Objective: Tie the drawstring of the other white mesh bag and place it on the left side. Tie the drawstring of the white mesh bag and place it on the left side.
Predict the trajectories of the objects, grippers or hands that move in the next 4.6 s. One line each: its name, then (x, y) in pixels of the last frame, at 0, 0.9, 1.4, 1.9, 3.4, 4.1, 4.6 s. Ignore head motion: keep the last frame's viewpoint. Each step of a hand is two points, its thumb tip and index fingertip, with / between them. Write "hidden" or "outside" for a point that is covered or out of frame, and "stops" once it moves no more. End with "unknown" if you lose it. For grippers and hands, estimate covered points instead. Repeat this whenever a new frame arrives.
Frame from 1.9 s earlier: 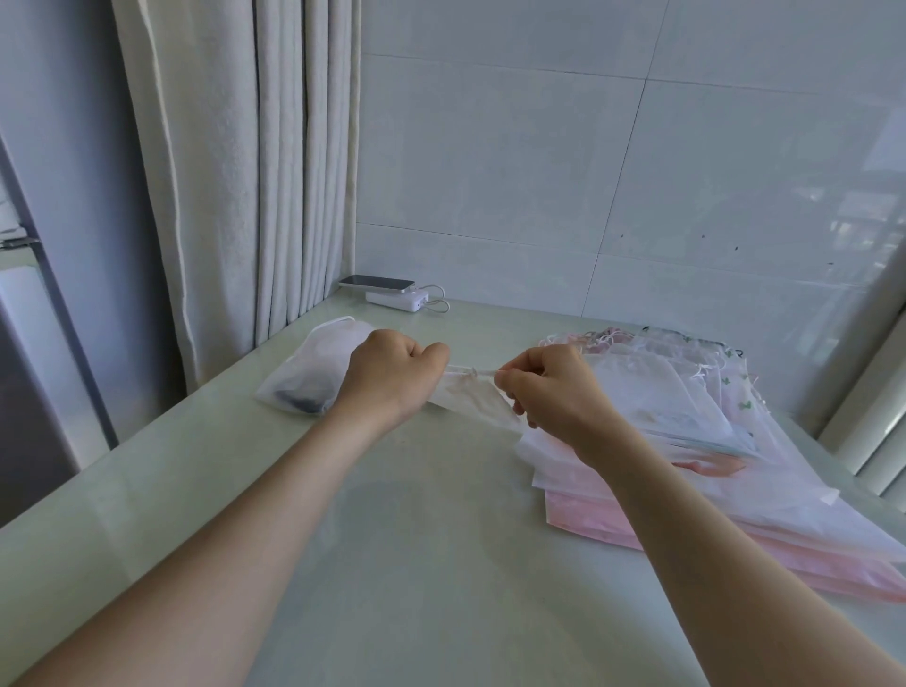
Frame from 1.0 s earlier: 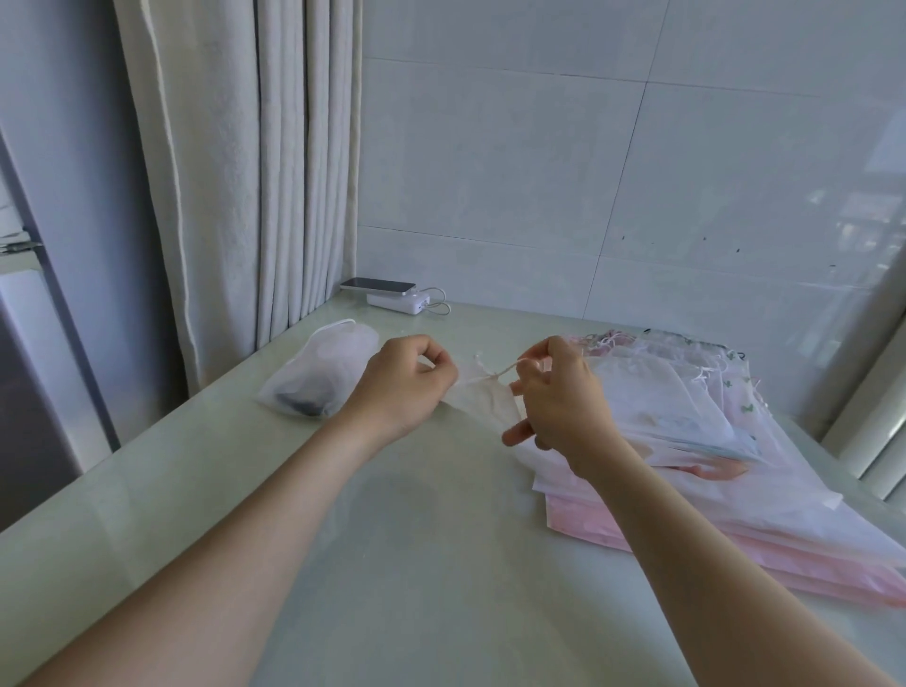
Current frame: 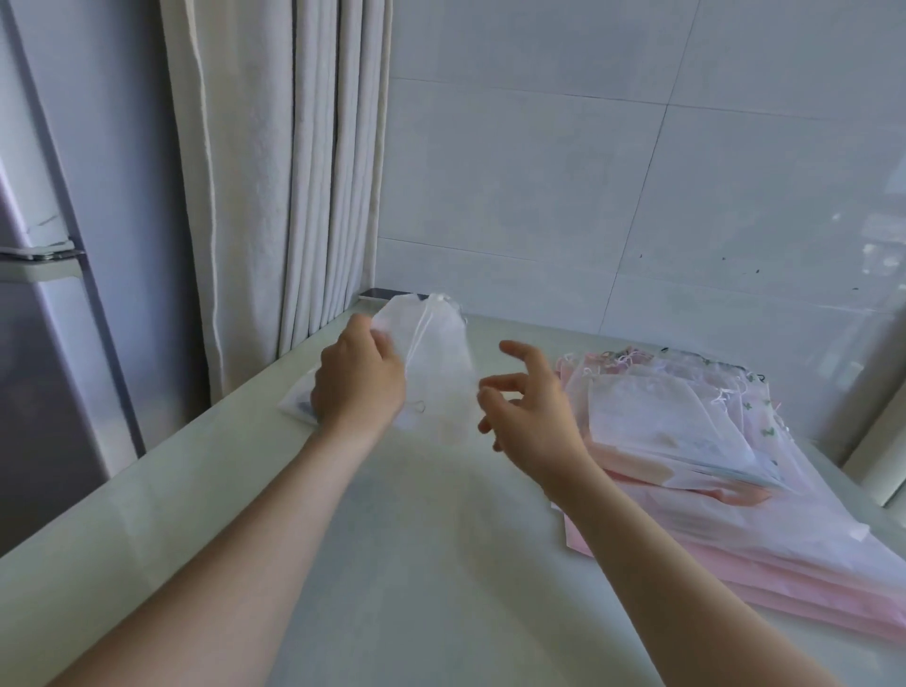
white mesh bag with pink item: (422, 365) (338, 398) stops
white mesh bag with green packet: (660, 421) (660, 421) (678, 427) (670, 406) (493, 390) (518, 414) (519, 402)
left hand: (370, 329)/(373, 343) (429, 422)/(418, 379) (489, 453)/(491, 454) (480, 437)/(489, 434) (444, 374)/(434, 382) (438, 369)/(433, 408) (411, 350)/(425, 362)
right hand: (489, 391)/(500, 347) (489, 413)/(471, 399) (599, 432)/(602, 424) (612, 425)/(598, 414) (536, 384)/(529, 384) (590, 407)/(570, 390) (615, 388)/(613, 371)

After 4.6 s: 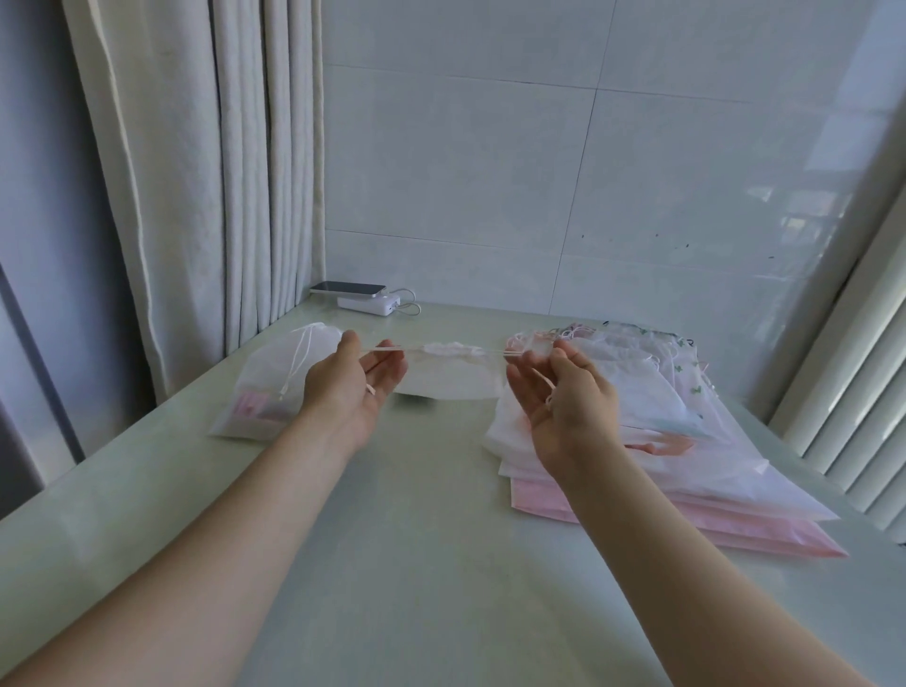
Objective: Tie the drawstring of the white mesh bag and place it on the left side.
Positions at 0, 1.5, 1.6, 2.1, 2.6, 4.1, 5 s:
white mesh bag with green packet: (450, 373) (436, 396) (435, 394) (458, 399) (451, 405) (462, 396) hidden
left hand: (357, 336)/(372, 347) (390, 366)/(404, 366) (393, 360)/(409, 354) (447, 408)/(457, 377) (454, 425)/(472, 373) (468, 405)/(471, 392) (461, 364)/(465, 412)
right hand: (552, 358)/(550, 342) (488, 429)/(469, 416) (492, 441)/(468, 421) (529, 435)/(503, 426) (499, 396)/(472, 371) (475, 383)/(466, 407) (468, 384)/(452, 393)

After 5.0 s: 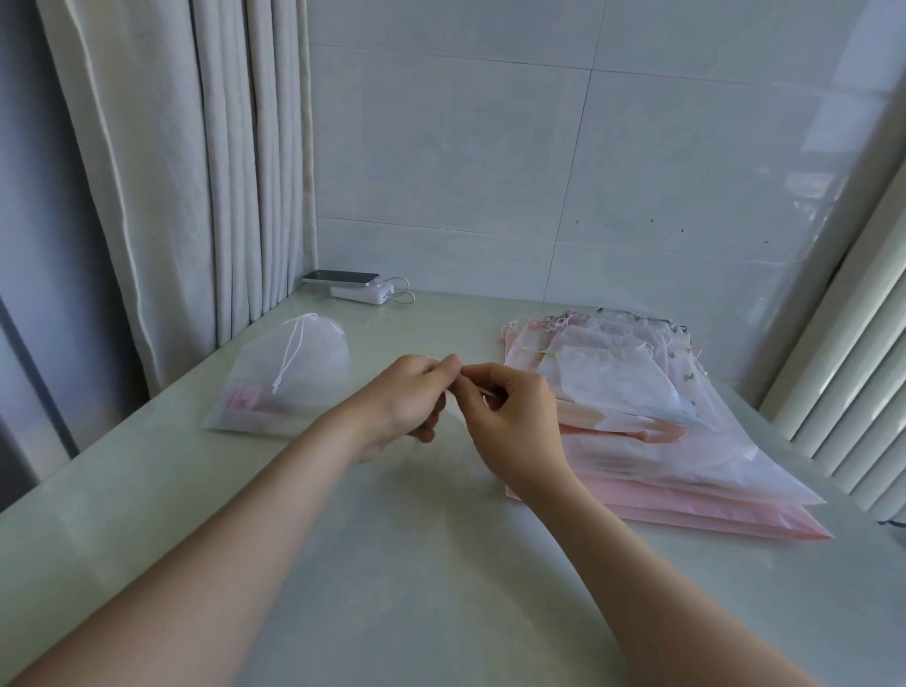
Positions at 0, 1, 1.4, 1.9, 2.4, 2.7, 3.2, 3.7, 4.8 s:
white mesh bag with green packet: hidden (452, 409) (448, 425) (452, 447) (456, 449) (454, 452) (449, 450) (456, 457) (450, 445)
left hand: (454, 355)/(459, 403) (444, 355)/(426, 390) (462, 345)/(449, 380) (448, 367)/(453, 398) (470, 361)/(452, 395) (474, 366)/(455, 390) (460, 391)/(460, 407) (477, 420)/(472, 436) (463, 386)/(466, 401)
right hand: (462, 375)/(445, 384) (487, 382)/(491, 393) (480, 401)/(488, 408) (463, 373)/(451, 365) (475, 377)/(475, 392) (487, 376)/(488, 385) (501, 393)/(488, 379) (499, 356)/(504, 345) (472, 406)/(473, 382)

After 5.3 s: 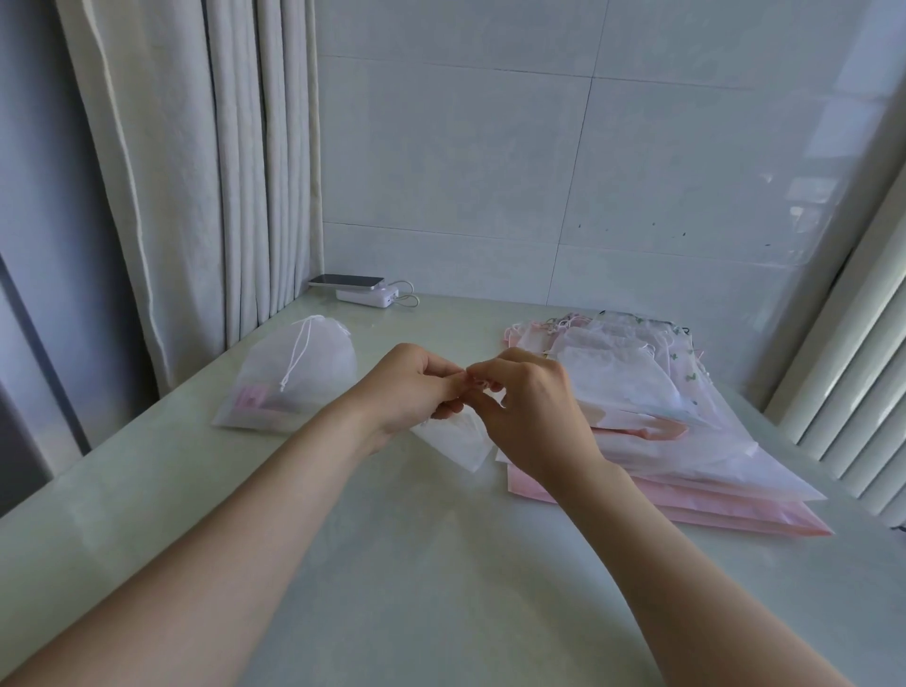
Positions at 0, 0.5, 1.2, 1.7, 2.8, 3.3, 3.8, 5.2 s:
white mesh bag with green packet: (460, 436) (462, 431) (483, 413) (483, 414) (479, 414) stops
left hand: (479, 376)/(483, 396) (477, 391)/(467, 359) (481, 373)/(478, 374) (472, 371)/(471, 371) (459, 343)/(450, 384) (439, 350)/(424, 369) (414, 371)/(384, 376) (440, 373)/(436, 384)
right hand: (467, 388)/(467, 380) (490, 392)/(474, 397) (498, 367)/(496, 376) (488, 378)/(485, 392) (479, 367)/(477, 369) (494, 371)/(493, 360) (521, 376)/(506, 385) (505, 374)/(494, 383)

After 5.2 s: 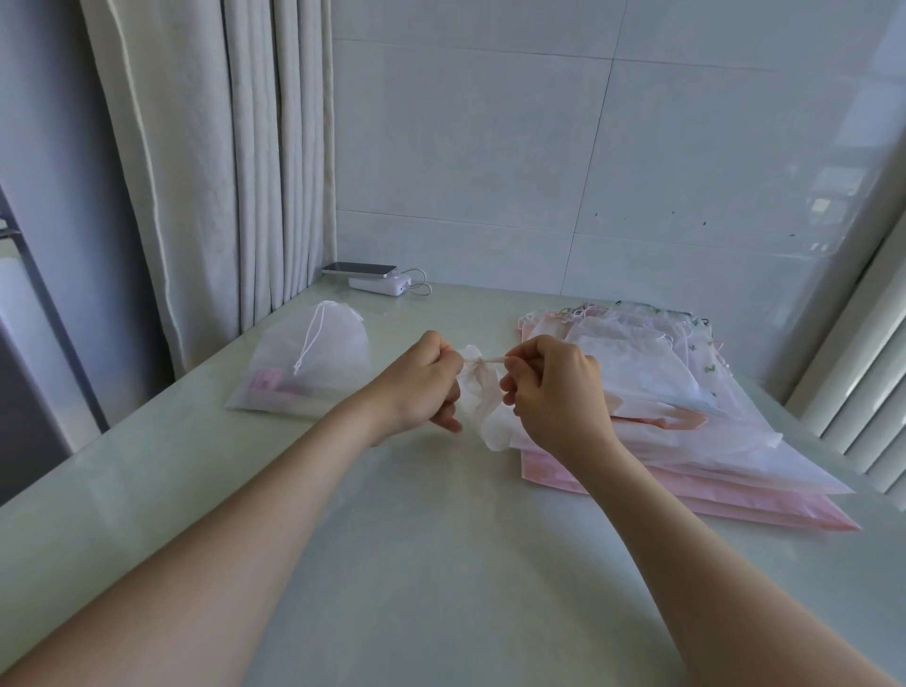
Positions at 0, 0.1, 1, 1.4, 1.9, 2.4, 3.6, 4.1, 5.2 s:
white mesh bag with green packet: (486, 397) (487, 396) (486, 373) (450, 331) (326, 362) (290, 364) stops
white mesh drawstring bag: (643, 371) (643, 371) (643, 371) (643, 371) (643, 371) (643, 371) (591, 334) (478, 360) (469, 360)
left hand: (453, 358)/(449, 368) (451, 355)/(448, 367) (467, 361)/(464, 342) (425, 290)/(412, 316) (307, 326)/(297, 322) (399, 344)/(412, 343) (453, 390)/(463, 364) (430, 357)/(439, 333) (414, 347)/(411, 363)
right hand: (519, 360)/(508, 369) (520, 359)/(509, 369) (530, 321)/(522, 330) (501, 324)/(493, 355) (406, 384)/(394, 358) (457, 376)/(429, 368) (576, 370)/(563, 326) (530, 370)/(515, 361) (531, 351)/(513, 354)

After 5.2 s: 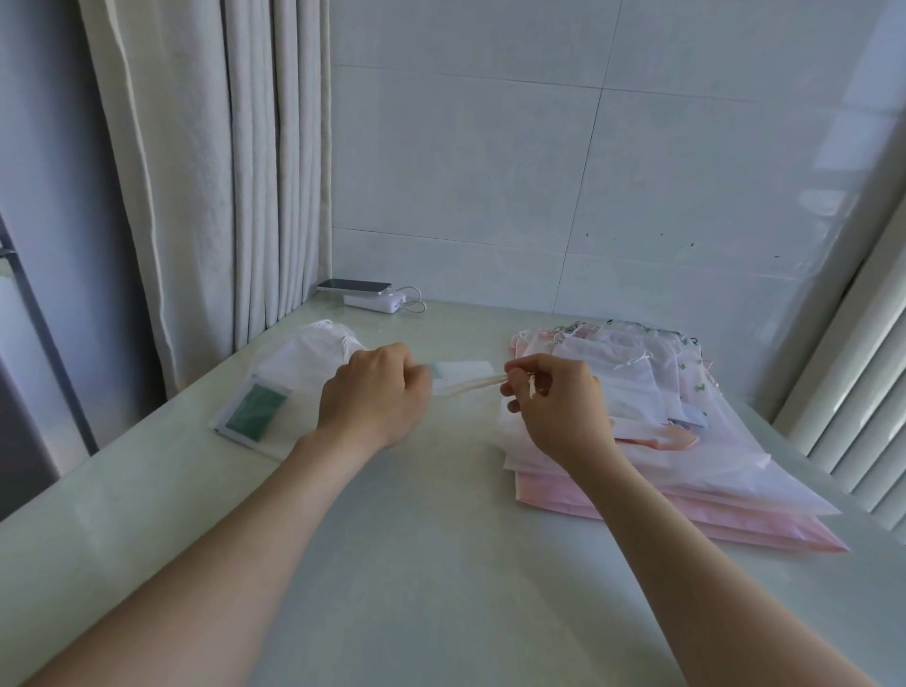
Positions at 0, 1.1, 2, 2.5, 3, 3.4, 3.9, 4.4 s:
white mesh drawstring bag: (463, 378) (453, 378) (442, 391) (447, 399) (446, 391) (442, 391) (445, 402) (444, 415)
left hand: (409, 368)/(405, 383) (379, 349)/(367, 371) (400, 311)/(364, 357) (391, 381)/(416, 348) (393, 372)/(408, 373) (382, 361)/(390, 368) (395, 358)/(402, 370) (436, 355)/(456, 349)
right hand: (524, 372)/(506, 374) (598, 344)/(549, 353) (543, 380)/(560, 413) (514, 380)/(516, 393) (537, 389)/(541, 400) (529, 362)/(518, 361) (487, 364)/(483, 376) (458, 398)/(463, 422)

